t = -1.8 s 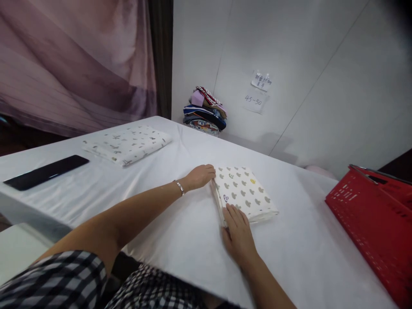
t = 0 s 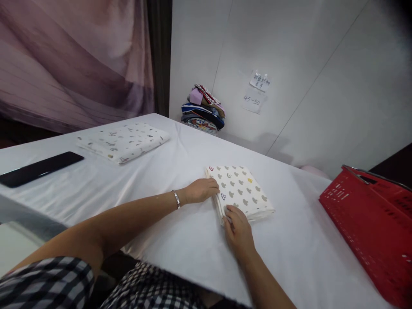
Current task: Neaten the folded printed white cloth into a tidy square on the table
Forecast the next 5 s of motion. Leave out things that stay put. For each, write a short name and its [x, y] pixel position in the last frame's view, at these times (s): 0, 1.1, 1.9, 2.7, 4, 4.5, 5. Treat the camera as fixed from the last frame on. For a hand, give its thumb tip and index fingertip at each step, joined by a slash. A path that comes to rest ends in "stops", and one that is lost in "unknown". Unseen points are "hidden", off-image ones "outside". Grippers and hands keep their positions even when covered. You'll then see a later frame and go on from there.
folded white cloth with gray prints and a yellow spot: [238, 190] [235, 192] [228, 194] stops
left hand: [214, 191]/[218, 195] [214, 183]/[207, 177] [209, 184]/[203, 172] [213, 201]/[218, 198] [218, 212]/[218, 213] stops

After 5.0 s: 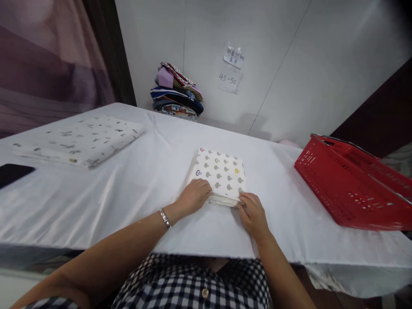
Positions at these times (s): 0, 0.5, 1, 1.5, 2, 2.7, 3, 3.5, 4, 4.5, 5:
left hand: [211, 192]/[210, 196] [210, 190]/[209, 195] [211, 190]/[209, 194] [213, 196]/[213, 195] [213, 198]/[212, 195] [211, 199]/[212, 195] [212, 197]/[211, 195] [212, 195]/[210, 197] [209, 201]/[211, 197] [213, 196]/[213, 195] [213, 193]/[211, 196]
right hand: [241, 205]/[238, 198] [241, 205]/[237, 197] [234, 200]/[230, 194] [238, 202]/[231, 197] [234, 206]/[230, 198] [237, 206]/[231, 198] [237, 204]/[232, 196] [239, 205]/[232, 199] [234, 210]/[229, 202] [235, 203]/[233, 196] [231, 201]/[228, 193]

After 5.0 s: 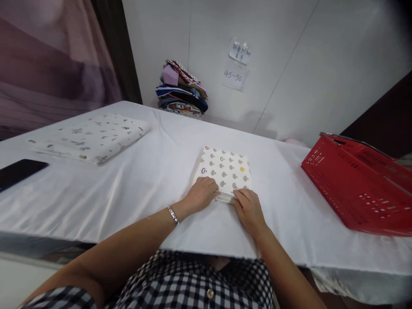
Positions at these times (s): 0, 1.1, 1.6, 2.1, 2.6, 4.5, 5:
left hand: [218, 191]/[215, 194] [220, 201]/[226, 195] [217, 204]/[224, 200] [214, 186]/[217, 179] [215, 176]/[217, 166] [210, 179]/[202, 169] [209, 186]/[212, 184]
right hand: [236, 199]/[232, 192] [236, 203]/[232, 198] [221, 207]/[217, 190] [231, 184]/[233, 173] [231, 176]/[234, 167] [254, 175]/[255, 170] [215, 183]/[216, 171]

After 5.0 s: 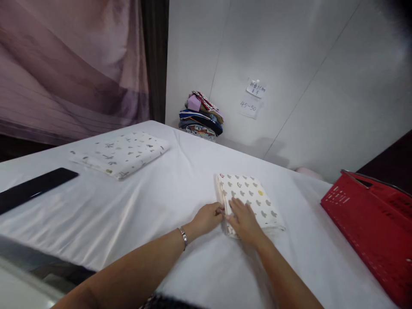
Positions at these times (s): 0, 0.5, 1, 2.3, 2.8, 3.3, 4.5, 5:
left hand: [222, 217]/[225, 214] [222, 210]/[224, 211] [213, 182]/[214, 170] [224, 178]/[226, 173] [232, 191]/[234, 185] [242, 234]/[248, 219] [240, 231]/[245, 223] [240, 227]/[243, 226]
right hand: [229, 214]/[230, 199] [228, 230]/[226, 212] [230, 234]/[226, 215] [230, 236]/[226, 215] [227, 237]/[226, 214] [286, 229]/[284, 219] [281, 228]/[279, 217] [282, 229]/[278, 219]

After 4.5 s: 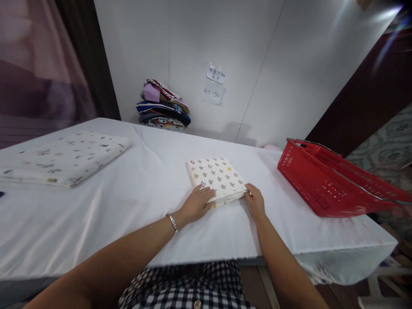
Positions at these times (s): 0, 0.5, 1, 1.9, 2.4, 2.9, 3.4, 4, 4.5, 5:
left hand: [212, 203]/[217, 195] [212, 199]/[215, 199] [211, 201]/[215, 199] [211, 202]/[215, 200] [214, 206]/[215, 202] [213, 190]/[216, 190] [213, 194]/[217, 188] unknown
right hand: [247, 192]/[245, 185] [248, 192]/[245, 186] [247, 196]/[240, 186] [238, 204]/[227, 191] [231, 207]/[219, 193] [225, 205]/[214, 191] [219, 168]/[219, 161] [217, 166]/[219, 161] [209, 165]/[212, 160] [197, 168]/[197, 163]

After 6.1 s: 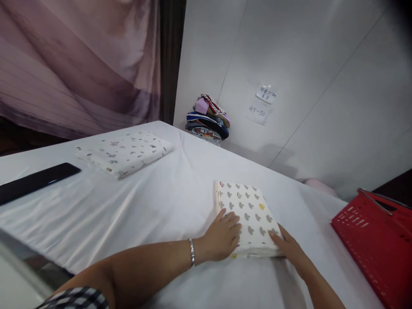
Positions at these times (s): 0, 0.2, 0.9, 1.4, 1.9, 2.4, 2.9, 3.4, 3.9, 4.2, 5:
folded white cloth with gray prints and a yellow spot: [247, 215] [248, 216] [252, 216] [253, 219] [254, 222] [254, 222] [256, 226] stops
left hand: [239, 238]/[242, 229] [244, 248]/[246, 239] [215, 197]/[218, 184] [217, 196]/[224, 193] [215, 216]/[221, 204] [214, 214]/[224, 206] [215, 214]/[224, 207] [214, 214]/[224, 209] [212, 216]/[224, 209] [217, 216]/[224, 208] [219, 214]/[218, 209]
right hand: [272, 230]/[270, 222] [276, 226]/[280, 218] [280, 231]/[287, 222] [261, 243]/[257, 234] [253, 256]/[252, 241] [250, 255]/[249, 237] [222, 225]/[223, 211] [225, 219]/[224, 211] stops

